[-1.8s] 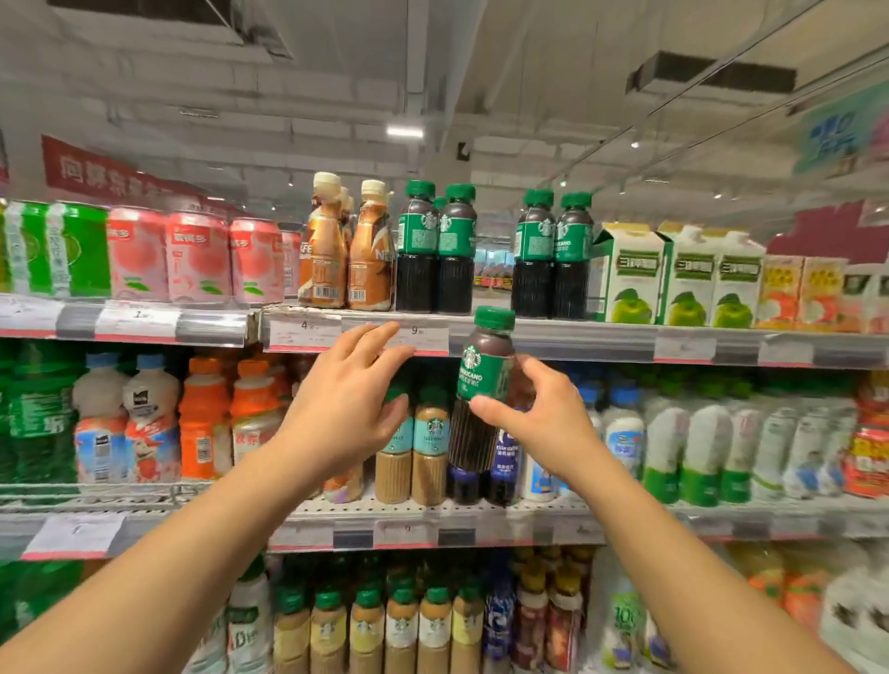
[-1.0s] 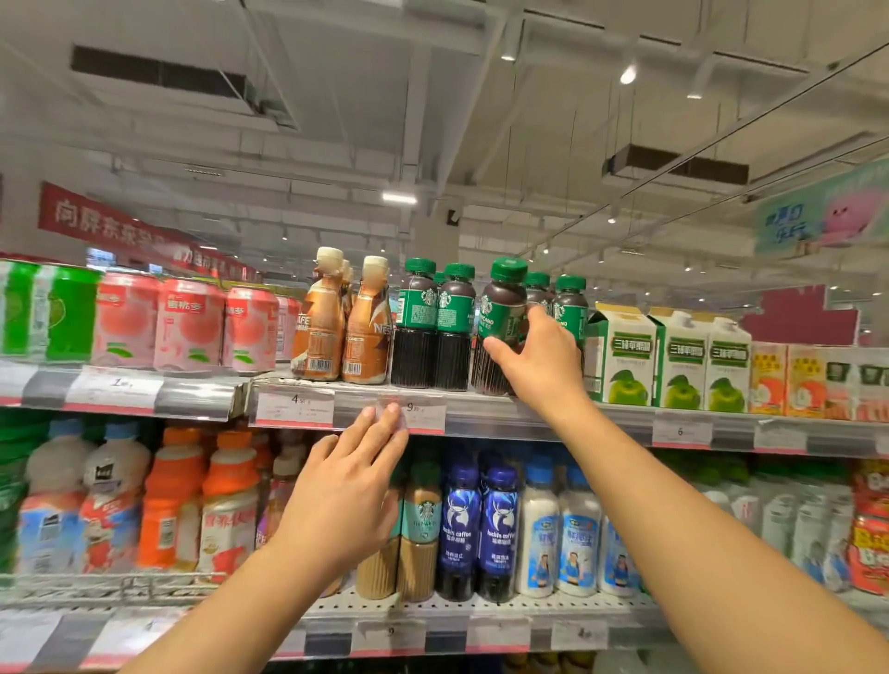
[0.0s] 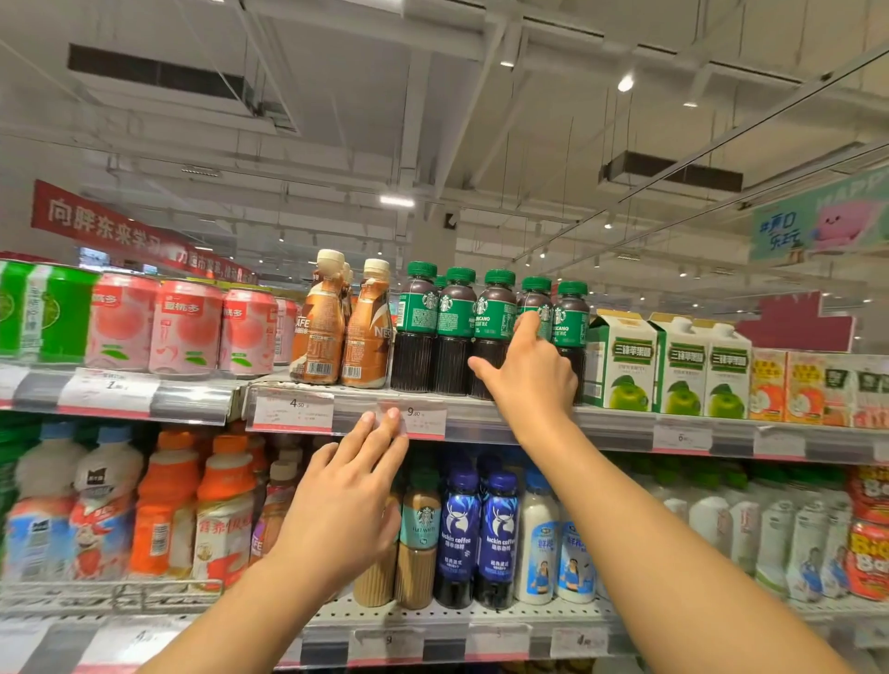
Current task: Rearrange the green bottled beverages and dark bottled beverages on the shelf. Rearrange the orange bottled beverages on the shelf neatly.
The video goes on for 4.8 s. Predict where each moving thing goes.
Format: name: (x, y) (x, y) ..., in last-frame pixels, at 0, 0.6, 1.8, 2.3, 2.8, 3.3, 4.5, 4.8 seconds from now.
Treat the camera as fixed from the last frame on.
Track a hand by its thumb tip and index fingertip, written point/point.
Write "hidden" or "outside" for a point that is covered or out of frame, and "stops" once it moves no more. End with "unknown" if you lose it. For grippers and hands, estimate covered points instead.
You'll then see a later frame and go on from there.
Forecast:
left hand: (388, 516)/(396, 442) (388, 517)/(395, 443) outside/(284, 651) outside unknown
right hand: (472, 354)/(524, 328) (487, 363)/(517, 356) (377, 644)/(386, 608) outside outside outside outside outside/(70, 672)

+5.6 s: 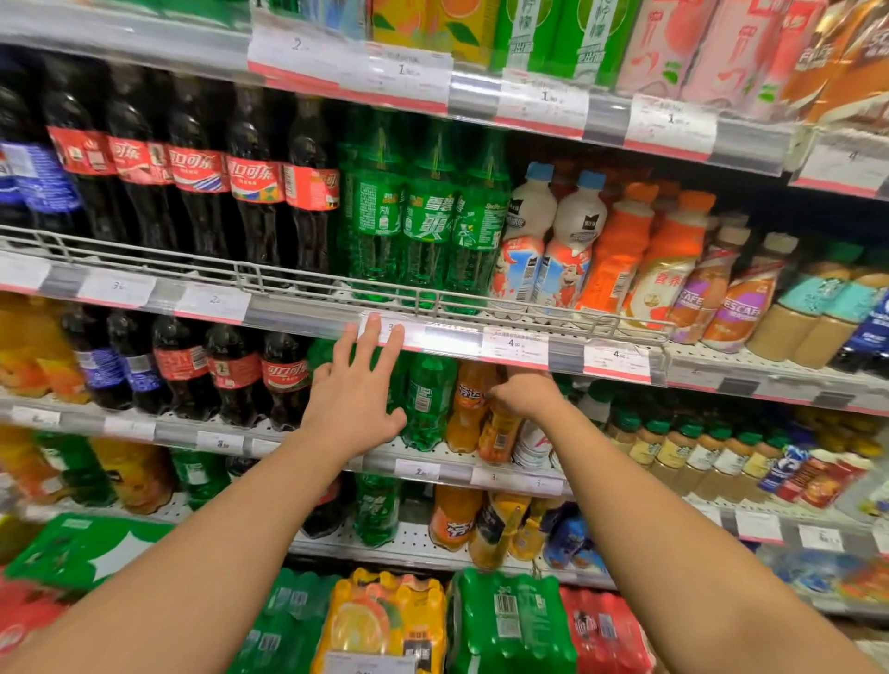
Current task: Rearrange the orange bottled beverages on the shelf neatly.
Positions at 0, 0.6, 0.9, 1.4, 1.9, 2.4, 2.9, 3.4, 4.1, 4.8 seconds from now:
orange Fanta bottle: (469, 404) (469, 404) (469, 404) (472, 419) (468, 488) (271, 654) outside hidden outside outside
left hand: (406, 407)/(397, 323) (406, 409)/(397, 323) (406, 410)/(397, 323) (403, 410)/(397, 323) (423, 448)/(428, 385) outside/(271, 563) outside unknown
right hand: (491, 386)/(502, 398) (509, 399)/(511, 385) (499, 380)/(504, 393) (472, 406)/(485, 402) (495, 461)/(503, 451) (244, 633)/(259, 609) outside unknown

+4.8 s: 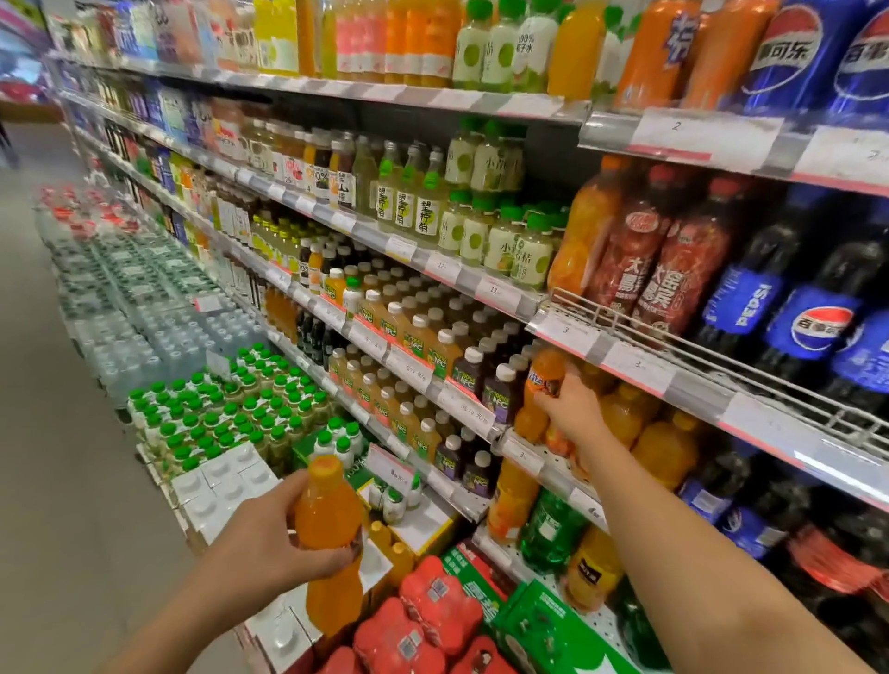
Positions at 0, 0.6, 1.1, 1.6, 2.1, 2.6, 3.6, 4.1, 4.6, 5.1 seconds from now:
orange Fanta bottle: (331, 542) (361, 451) (397, 439) (399, 446) (400, 457) (406, 454) (414, 451) (510, 458) (809, 665) outside
left hand: (358, 563)/(345, 492) (370, 449)/(369, 411) (404, 436)/(407, 402) (406, 444)/(412, 411) (405, 457)/(410, 423) (413, 454)/(421, 419) (419, 452)/(427, 419) (521, 466)/(533, 431) outside/(816, 625) outside
right hand: (535, 392)/(549, 388) (531, 366)/(540, 400) (526, 381)/(544, 404) (524, 382)/(546, 394) (515, 397)/(545, 385) (517, 397)/(547, 384) (531, 369)/(542, 398) (610, 477)/(626, 457) outside outside

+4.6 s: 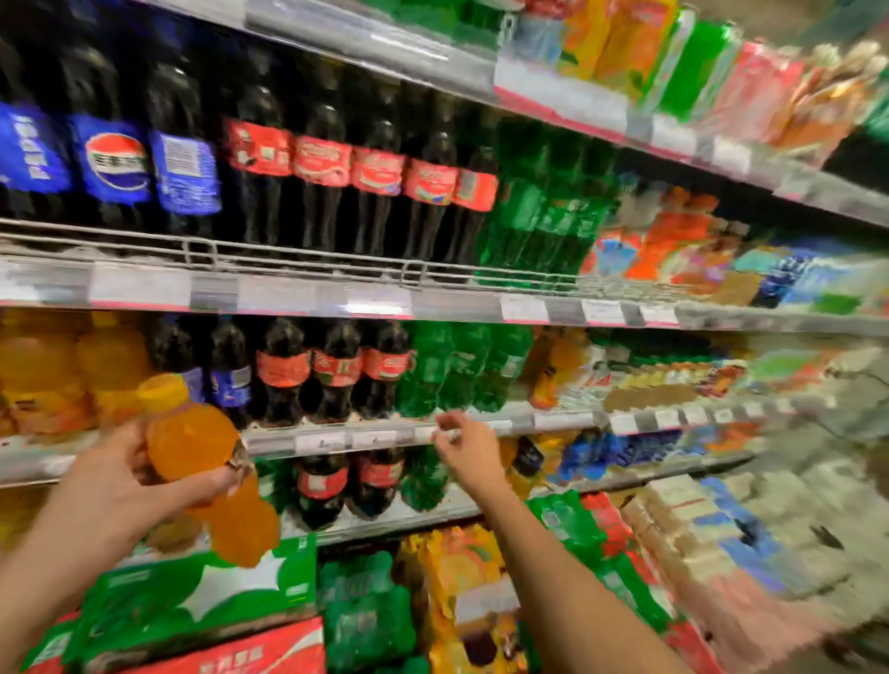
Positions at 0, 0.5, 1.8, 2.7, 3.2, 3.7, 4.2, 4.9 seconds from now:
orange Fanta bottle: (208, 470) (209, 500) (353, 482) (451, 400) (453, 377) (445, 375) stops
Minute Maid orange juice bottle: (558, 368) (553, 376) (558, 425) (652, 434) (657, 426) (655, 431) (646, 431) (634, 435)
left hand: (227, 494)/(207, 434) (352, 493)/(310, 416) (382, 503)/(351, 438) (580, 387)/(555, 366) (587, 357)/(553, 333) (564, 359)/(553, 370) (565, 358)/(548, 356) (553, 360)/(539, 342)
right hand: (435, 433)/(439, 425) (563, 355)/(573, 362) (554, 420)/(595, 397) (669, 434)/(700, 417) (675, 425)/(702, 408) (673, 431)/(699, 415) (663, 430)/(684, 413) (651, 432)/(671, 416)

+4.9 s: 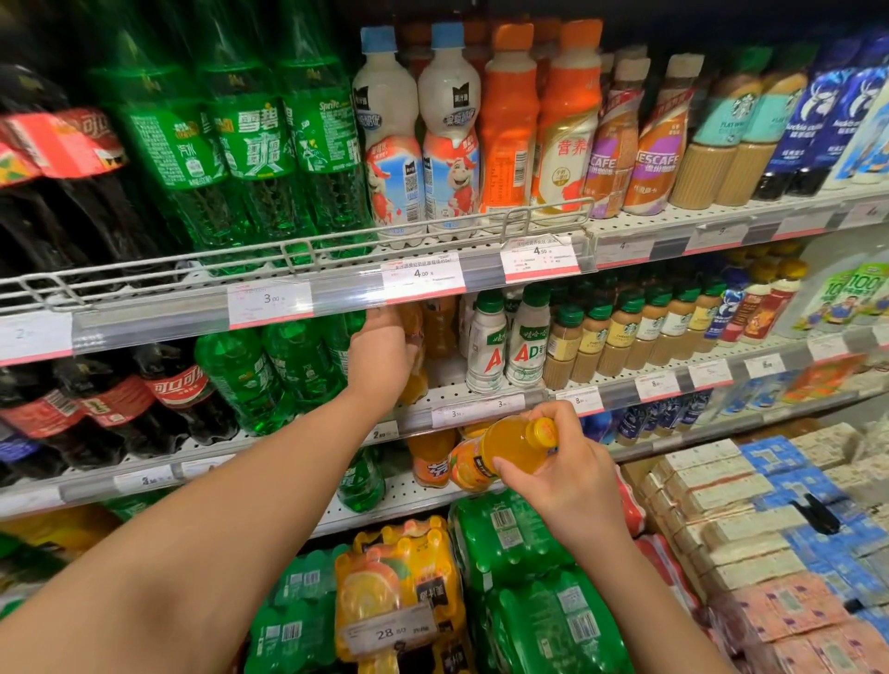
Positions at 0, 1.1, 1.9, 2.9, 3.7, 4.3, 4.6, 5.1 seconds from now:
orange Fanta bottle: (411, 353) (344, 387) stops
Minute Maid orange juice bottle: (500, 452) outside outside outside outside outside outside outside
left hand: (409, 345)/(388, 323) (55, 598)/(37, 513) outside outside outside outside outside outside
right hand: (494, 459)/(533, 429) outside/(0, 499) outside outside outside outside outside outside

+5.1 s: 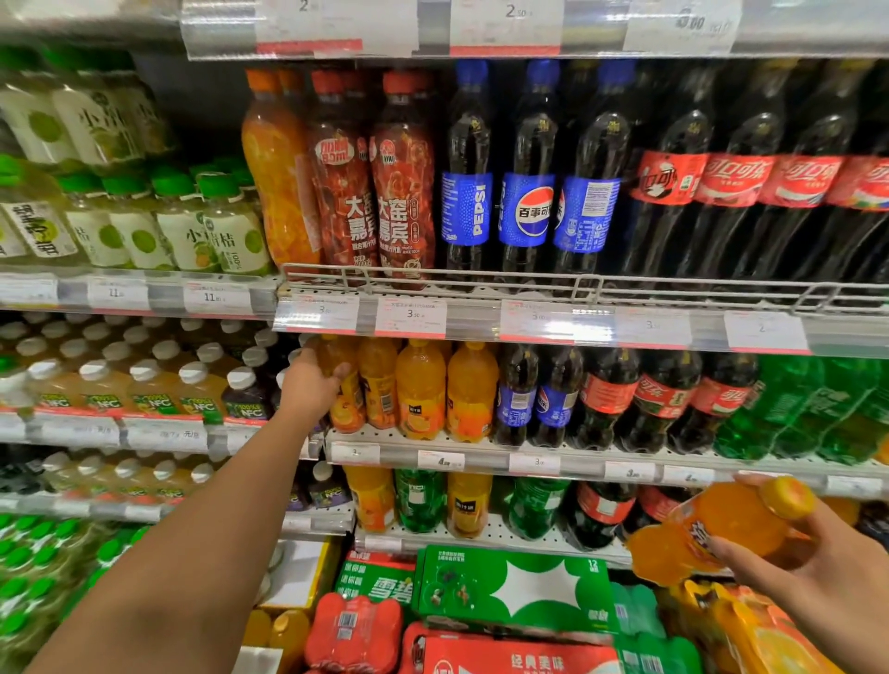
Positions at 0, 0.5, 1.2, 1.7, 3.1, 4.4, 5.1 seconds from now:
orange Fanta bottle: (714, 529) (735, 543) (748, 554) (734, 539) (815, 547) outside outside
Minute Maid orange juice bottle: (342, 384) (342, 384) (348, 392) (347, 394) (369, 376) hidden hidden
Minute Maid orange juice bottle: (379, 382) (379, 382) (381, 383) (380, 386) (402, 360) hidden hidden
left hand: (348, 363)/(323, 351) (347, 367)/(322, 331) (357, 342)/(350, 337) (391, 336)/(366, 311) (469, 396)/(459, 370) outside outside
right hand: (708, 557)/(735, 479) (745, 579)/(769, 494) (764, 581)/(780, 510) (740, 570)/(759, 495) (825, 555)/(866, 526) outside outside

